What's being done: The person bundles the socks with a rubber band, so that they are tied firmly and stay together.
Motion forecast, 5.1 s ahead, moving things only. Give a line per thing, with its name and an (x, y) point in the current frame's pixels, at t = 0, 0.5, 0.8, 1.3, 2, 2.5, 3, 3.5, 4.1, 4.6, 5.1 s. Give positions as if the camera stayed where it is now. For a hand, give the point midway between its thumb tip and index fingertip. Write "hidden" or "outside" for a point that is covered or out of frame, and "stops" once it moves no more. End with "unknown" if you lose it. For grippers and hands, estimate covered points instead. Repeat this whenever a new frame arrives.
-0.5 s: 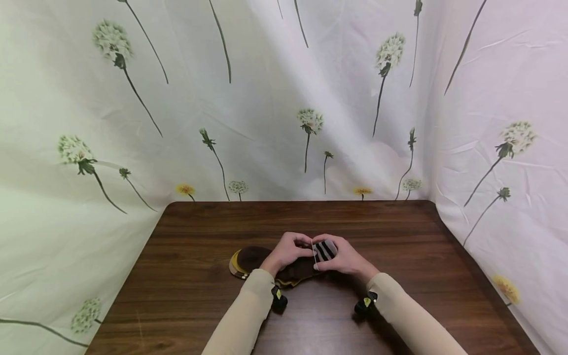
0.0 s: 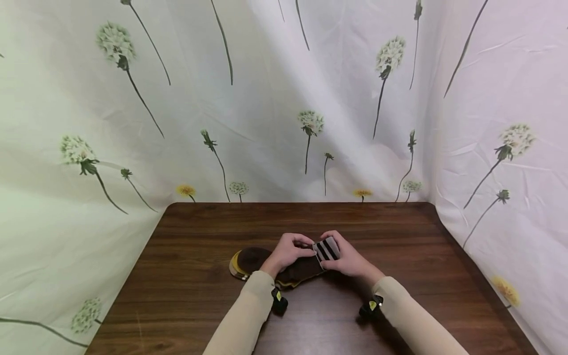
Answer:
thin pale rubber band: (318, 255) hidden hidden hidden hidden hidden hidden hidden (306, 256) stops
left hand: (303, 248) (301, 241) (315, 246) (324, 248) (304, 239) (283, 245) (283, 250) (285, 256) stops
right hand: (309, 250) (322, 248) (323, 249) (330, 248) (320, 239) (300, 240) (289, 240) (289, 243) (297, 244) (298, 260) (299, 263)

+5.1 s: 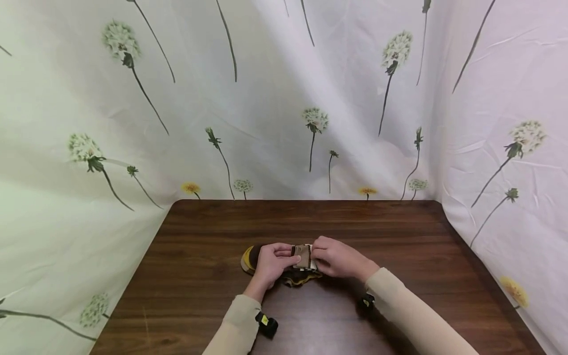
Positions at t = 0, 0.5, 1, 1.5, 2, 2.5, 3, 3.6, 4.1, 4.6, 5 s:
thin pale rubber band: (311, 256) (311, 256) (321, 251) (331, 246) (332, 243) (325, 247) (319, 253) (315, 256) (320, 253) (324, 253) (327, 250)
left hand: (285, 253) (285, 252) (285, 253) (285, 252) (286, 253) (287, 253) (288, 254) (293, 250) (304, 244) (311, 243) (316, 246)
right hand: (303, 260) (316, 275) (314, 278) (316, 244) (313, 232) (304, 246) (298, 253) (295, 256) (300, 254) (305, 252) (309, 252)

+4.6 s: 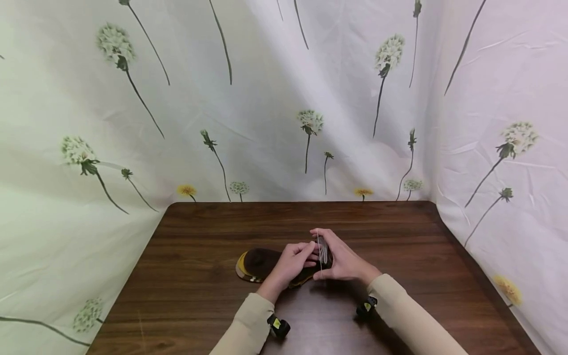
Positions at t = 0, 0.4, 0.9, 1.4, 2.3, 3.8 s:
left hand: (306, 245) (312, 248) (292, 245) (259, 249) (248, 261) (246, 256)
right hand: (300, 254) (305, 253) (306, 250) (309, 251) (314, 252) (329, 247)

